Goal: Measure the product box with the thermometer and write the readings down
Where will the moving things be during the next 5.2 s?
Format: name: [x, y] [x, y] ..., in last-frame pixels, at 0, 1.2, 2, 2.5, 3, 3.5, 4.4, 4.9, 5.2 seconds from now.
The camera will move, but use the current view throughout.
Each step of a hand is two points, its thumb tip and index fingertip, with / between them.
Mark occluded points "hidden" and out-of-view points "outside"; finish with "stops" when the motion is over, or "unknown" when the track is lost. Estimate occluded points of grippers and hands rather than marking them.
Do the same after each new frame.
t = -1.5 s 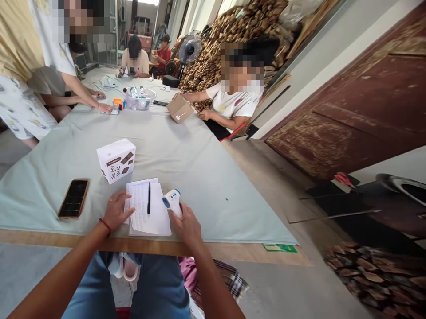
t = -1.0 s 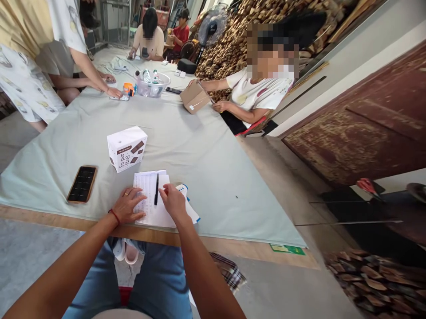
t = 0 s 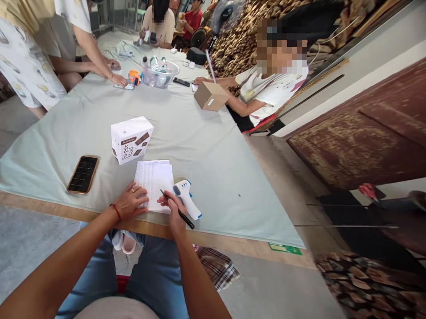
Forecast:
right hand: [168, 199]/[163, 194] [157, 201]/[157, 205] [157, 201]/[157, 205] [156, 202]/[157, 205] [157, 202]/[157, 205] [158, 201]/[157, 205] stops

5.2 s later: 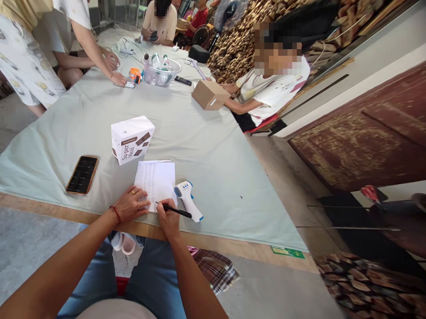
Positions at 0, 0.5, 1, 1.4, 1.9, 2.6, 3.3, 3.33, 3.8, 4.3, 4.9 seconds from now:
white and blue infrared thermometer: [188, 199] [188, 199] [184, 194] [191, 186] [153, 178] [140, 166] [143, 163] [143, 163] [156, 172] [187, 208] [188, 196]
white Super Meal product box: [132, 139] [132, 139] [132, 139] [129, 139] [129, 164] [129, 162] [131, 159] [130, 159] [131, 161] [123, 134] [128, 134]
black pen: [174, 209] [166, 195] [161, 195] stops
left hand: [148, 211]/[149, 205] [148, 210]/[147, 204] [147, 210]/[142, 207] [128, 154]/[113, 143] [119, 167]/[119, 163] [121, 167]/[121, 162] [122, 165]/[120, 160] [122, 165]/[120, 160] [122, 170]/[119, 165] [119, 151]/[106, 143] [142, 204]/[142, 191]
right hand: [161, 203]/[161, 207] [167, 189]/[159, 181] [183, 201]/[189, 194] [177, 193]/[176, 187] [149, 183]/[145, 190] [137, 173]/[135, 180] [136, 171]/[133, 173] [136, 171]/[133, 173] [149, 181]/[148, 186] [179, 213]/[175, 214] [181, 204]/[183, 196]

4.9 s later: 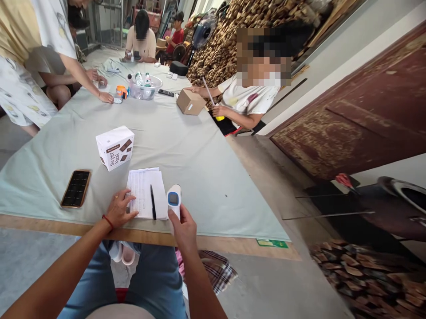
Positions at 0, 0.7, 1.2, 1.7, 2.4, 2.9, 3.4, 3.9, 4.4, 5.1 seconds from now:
black pen: [153, 202] [153, 197] [166, 209] [164, 216] [159, 216] [168, 221] [159, 218] stops
left hand: [136, 212]/[136, 200] [134, 216]/[139, 202] [134, 205]/[137, 207] [131, 211]/[139, 205] [138, 213]/[136, 215] [138, 215]/[142, 212] stops
right hand: [169, 209]/[172, 201] [153, 202]/[152, 194] [162, 203]/[163, 199] [155, 206]/[153, 201] [153, 207]/[150, 202] [155, 211]/[153, 210] [150, 213]/[150, 216] stops

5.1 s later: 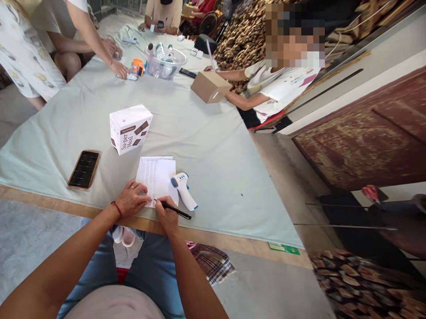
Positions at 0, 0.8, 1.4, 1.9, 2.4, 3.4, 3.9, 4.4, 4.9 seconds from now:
white and blue infrared thermometer: [184, 191] [184, 191] [184, 191] [184, 191] [184, 191] [178, 184] [163, 180] [143, 165] [144, 165]
white Super Meal product box: [130, 129] [130, 129] [130, 129] [130, 129] [130, 129] [126, 130] [129, 159] stops
black pen: [174, 209] [173, 209] [174, 209] [175, 209] [178, 212] [164, 204] stops
left hand: [147, 202]/[151, 201] [147, 202]/[151, 201] [146, 202]/[151, 201] [147, 202]/[151, 201] [146, 202]/[151, 201] [125, 147]/[112, 135] [119, 168]/[118, 162] [119, 170]/[120, 165] [120, 170]/[120, 165]
right hand: [159, 202]/[158, 205] [159, 202]/[158, 205] [159, 202]/[159, 205] [161, 202]/[160, 205] [164, 200]/[163, 201] [177, 190]/[182, 184] [155, 186]/[154, 188] [138, 172]/[140, 182] [137, 172]/[139, 181]

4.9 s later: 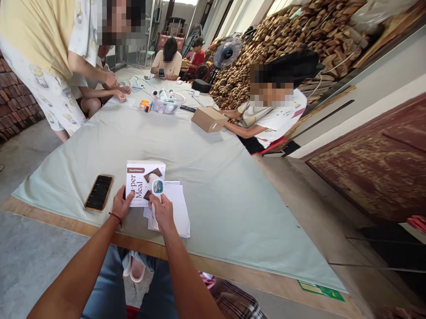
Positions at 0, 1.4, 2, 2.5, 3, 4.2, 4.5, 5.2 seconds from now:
white and blue infrared thermometer: [157, 189] [184, 207] [215, 223] [208, 220] [189, 206] [194, 213] stops
white Super Meal product box: [144, 183] [137, 168] [145, 156] stops
black pen: [177, 224] [177, 224] [177, 224] [177, 224] [177, 224] [196, 238] [190, 234] [187, 234]
left hand: [134, 192]/[134, 188] [133, 182]/[122, 172] [145, 182]/[134, 169] [153, 219]/[156, 214] [152, 227]/[156, 218] [155, 230]/[161, 226] stops
right hand: [150, 195]/[152, 203] [178, 213]/[177, 221] [207, 228]/[205, 238] [202, 225]/[198, 230] [188, 213]/[194, 208] [177, 225]/[174, 221] [173, 226]/[171, 227] [170, 227]/[169, 230]

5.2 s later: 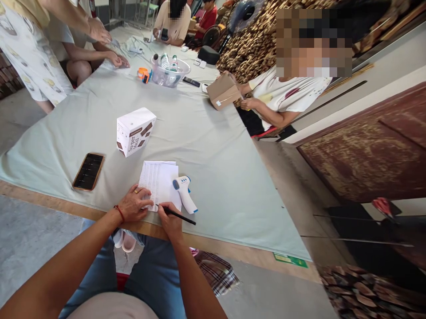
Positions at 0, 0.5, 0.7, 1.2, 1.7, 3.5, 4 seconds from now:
black pen: [176, 214] [176, 215] [177, 215] [177, 215] [176, 214] [175, 216] [166, 201]
left hand: [147, 209]/[152, 206] [146, 209]/[152, 206] [147, 209]/[153, 206] [147, 210]/[153, 205] [146, 210]/[153, 205] [146, 209]/[153, 205] [139, 208]/[141, 209]
right hand: [160, 206]/[159, 209] [160, 207]/[159, 210] [160, 207]/[159, 210] [161, 206]/[160, 209] [161, 207]/[159, 210] [169, 200]/[165, 196] [180, 196]/[184, 186]

